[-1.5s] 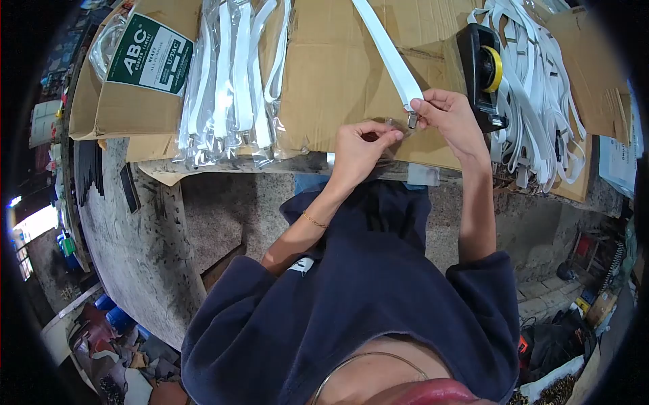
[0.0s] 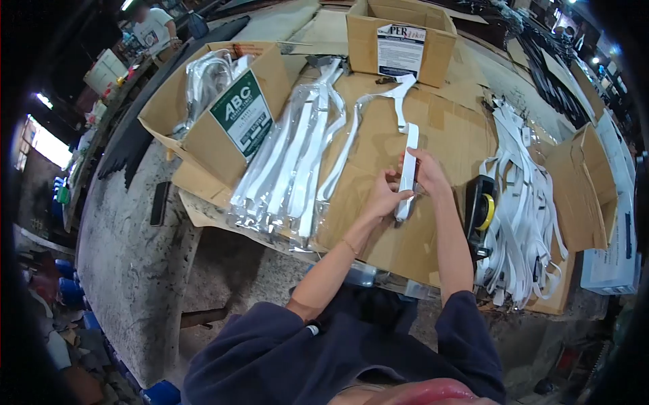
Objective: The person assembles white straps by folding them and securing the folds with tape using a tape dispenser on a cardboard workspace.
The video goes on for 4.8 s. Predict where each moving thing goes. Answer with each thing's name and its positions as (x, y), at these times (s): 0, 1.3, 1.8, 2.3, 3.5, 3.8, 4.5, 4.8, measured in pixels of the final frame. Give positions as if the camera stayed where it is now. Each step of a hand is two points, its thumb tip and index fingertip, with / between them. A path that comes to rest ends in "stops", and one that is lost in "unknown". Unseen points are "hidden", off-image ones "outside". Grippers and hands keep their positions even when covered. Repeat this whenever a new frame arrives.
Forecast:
clear plastic sleeve: (404, 208) (406, 193) (410, 187) (407, 189) (406, 188) (406, 186) (410, 181) (408, 176)
left hand: (410, 190)/(396, 175) (400, 131)/(399, 129) (408, 120)/(400, 120) (406, 112)/(406, 111) (406, 116)/(395, 113) (409, 109)/(402, 106) (403, 99)/(396, 97) (402, 84)/(400, 83)
right hand: (411, 148)/(406, 151) (407, 108)/(403, 114) (407, 111)/(404, 112) (407, 106)/(407, 109) (412, 96)/(410, 97) stops

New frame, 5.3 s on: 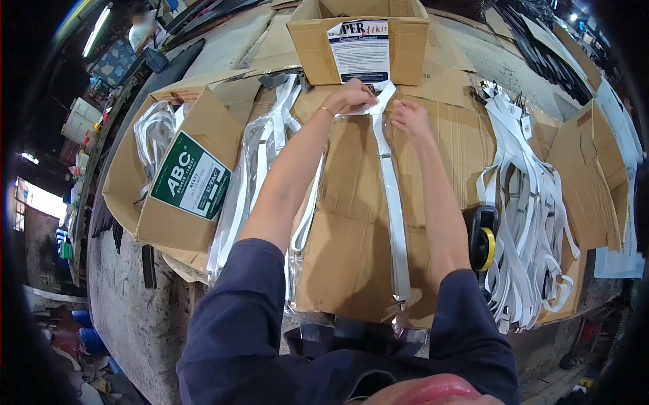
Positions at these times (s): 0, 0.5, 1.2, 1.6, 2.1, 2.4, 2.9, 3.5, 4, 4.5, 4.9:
white Y-shaped suspenders: (378, 108) (380, 107) (379, 98) (389, 79) (410, 62) (471, 20) hidden hidden hidden (600, 329) (553, 302)
clear plastic sleeve: (396, 221) (396, 221) (399, 217) (414, 203) (426, 233) (446, 297) (479, 353) (443, 397) (446, 402) (466, 384) (475, 372)
left hand: (376, 102)/(373, 103) (377, 103)/(375, 103) (377, 94)/(374, 94) (355, 90)/(369, 106) (370, 76)/(361, 78) (356, 164)/(355, 81) unknown
right hand: (396, 101)/(395, 103) (390, 129)/(390, 132) (386, 101)/(384, 97) (402, 82)/(400, 75) (438, 72)/(429, 58) (528, 46)/(503, 15) unknown

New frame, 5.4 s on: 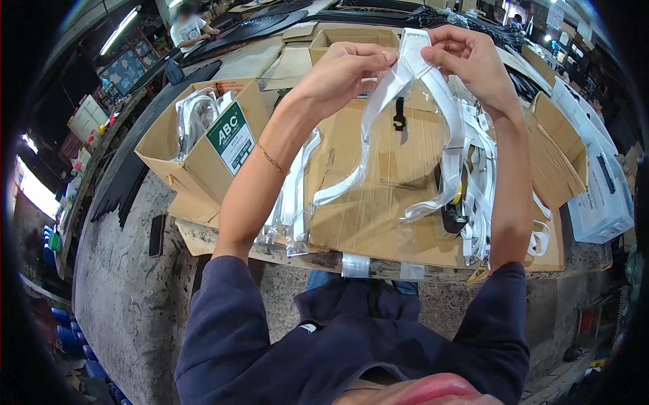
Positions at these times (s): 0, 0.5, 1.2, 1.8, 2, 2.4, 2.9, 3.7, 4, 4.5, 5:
white Y-shaped suspenders: (412, 59) (409, 68) (412, 45) (428, 11) (432, 10) (432, 9) outside (450, 30) (455, 27) (439, 43) (429, 62)
clear plastic sleeve: (452, 157) (451, 162) (451, 144) (439, 108) (441, 109) (445, 112) (453, 101) (450, 139) (453, 140) (459, 143) (458, 155)
left hand: (388, 52)/(398, 60) (396, 57)/(397, 77) (407, 49)/(406, 47) (420, 10)/(418, 18) (425, 7)/(424, 14) (430, 5)/(427, 8) outside (447, 29)/(443, 33) (413, 94)/(414, 78) (361, 112)/(349, 84) (419, 73)/(413, 70)
right hand: (424, 53)/(421, 45) (416, 61)/(415, 55) (443, 52)/(432, 41) (441, 17)/(438, 11) (447, 20)/(442, 11) (451, 30)/(442, 18) (460, 8)/(458, 2) (452, 41)/(452, 22) (458, 34)/(459, 15) (443, 53)/(452, 28) (428, 71)/(437, 46)

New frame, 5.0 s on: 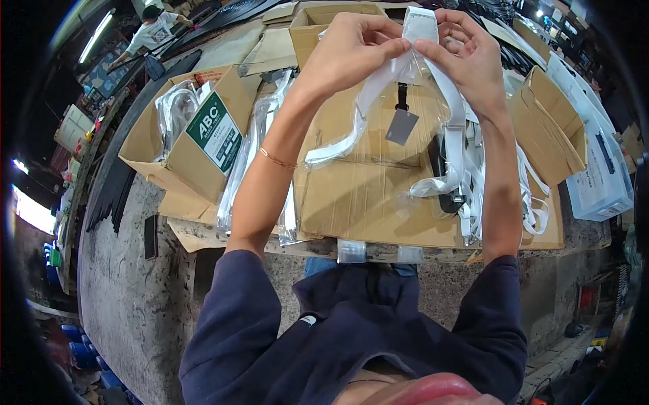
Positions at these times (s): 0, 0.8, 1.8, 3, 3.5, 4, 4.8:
white Y-shaped suspenders: (418, 34) (404, 23) (408, 26) (392, 26) (390, 11) (370, 20) (384, 30)
clear plastic sleeve: (454, 137) (446, 131) (450, 132) (446, 128) (423, 120) (392, 105) (389, 104)
left hand: (407, 47)/(400, 44) (391, 21)/(388, 19) (406, 34)/(406, 24) (392, 36)/(387, 25) (374, 9)/outside outside outside
right hand: (418, 44)/(426, 16) (427, 35)/(418, 24) (424, 30)/(415, 18) (405, 36)/(396, 18) (429, 55)/(412, 41) (400, 194)/(397, 189) (389, 105)/(382, 101)

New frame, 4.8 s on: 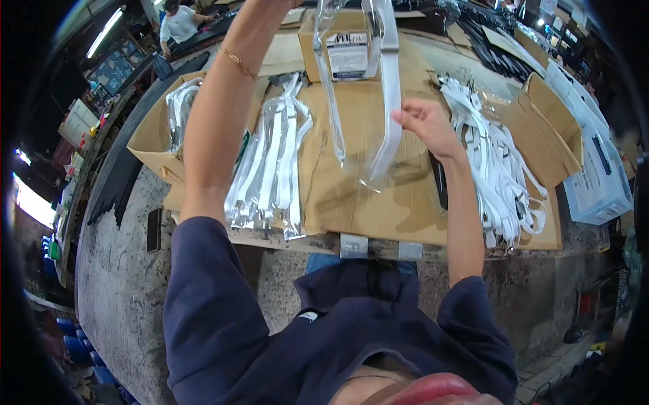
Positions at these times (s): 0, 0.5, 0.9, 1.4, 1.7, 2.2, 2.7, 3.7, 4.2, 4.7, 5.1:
white Y-shaped suspenders: (389, 35) (398, 24) (405, 13) (397, 17) (398, 18) (400, 24) (401, 22) outside (371, 40) (310, 187) (304, 199)
clear plastic sleeve: (392, 101) (405, 101) (417, 101) (416, 102) (416, 108) (424, 113) (426, 118) (407, 67) (396, 63) (367, 162) (362, 165)

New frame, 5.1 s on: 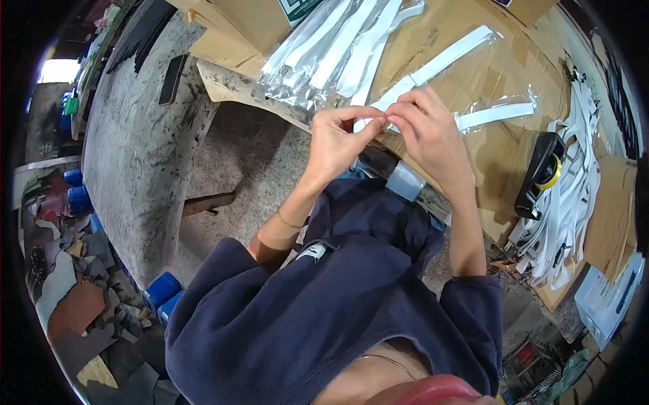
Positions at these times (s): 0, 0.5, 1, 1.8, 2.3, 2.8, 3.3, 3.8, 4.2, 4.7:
white Y-shaped suspenders: (383, 107) (383, 119) (382, 115) (388, 122) (388, 139) (403, 143) (402, 144) (406, 148) stops
clear plastic sleeve: (485, 115) (484, 119) (480, 122) (488, 127) (486, 124) (484, 131) stops
left hand: (378, 122)/(381, 117) (380, 130)/(382, 114) (379, 123)/(379, 108) (383, 130)/(380, 110) (386, 153)/(388, 150) (403, 154)/(406, 157) (402, 157)/(404, 154) (405, 157)/(408, 160) (400, 148)/(406, 163) (404, 154)/(408, 166)
right hand: (396, 119)/(393, 111) (397, 121)/(401, 119) (396, 140)/(394, 128) (401, 148)/(397, 135) (411, 159)/(400, 148) (420, 159)/(407, 155) (419, 162)/(415, 155) (417, 164)/(415, 158) (412, 159)/(415, 154) (413, 158)/(416, 154)

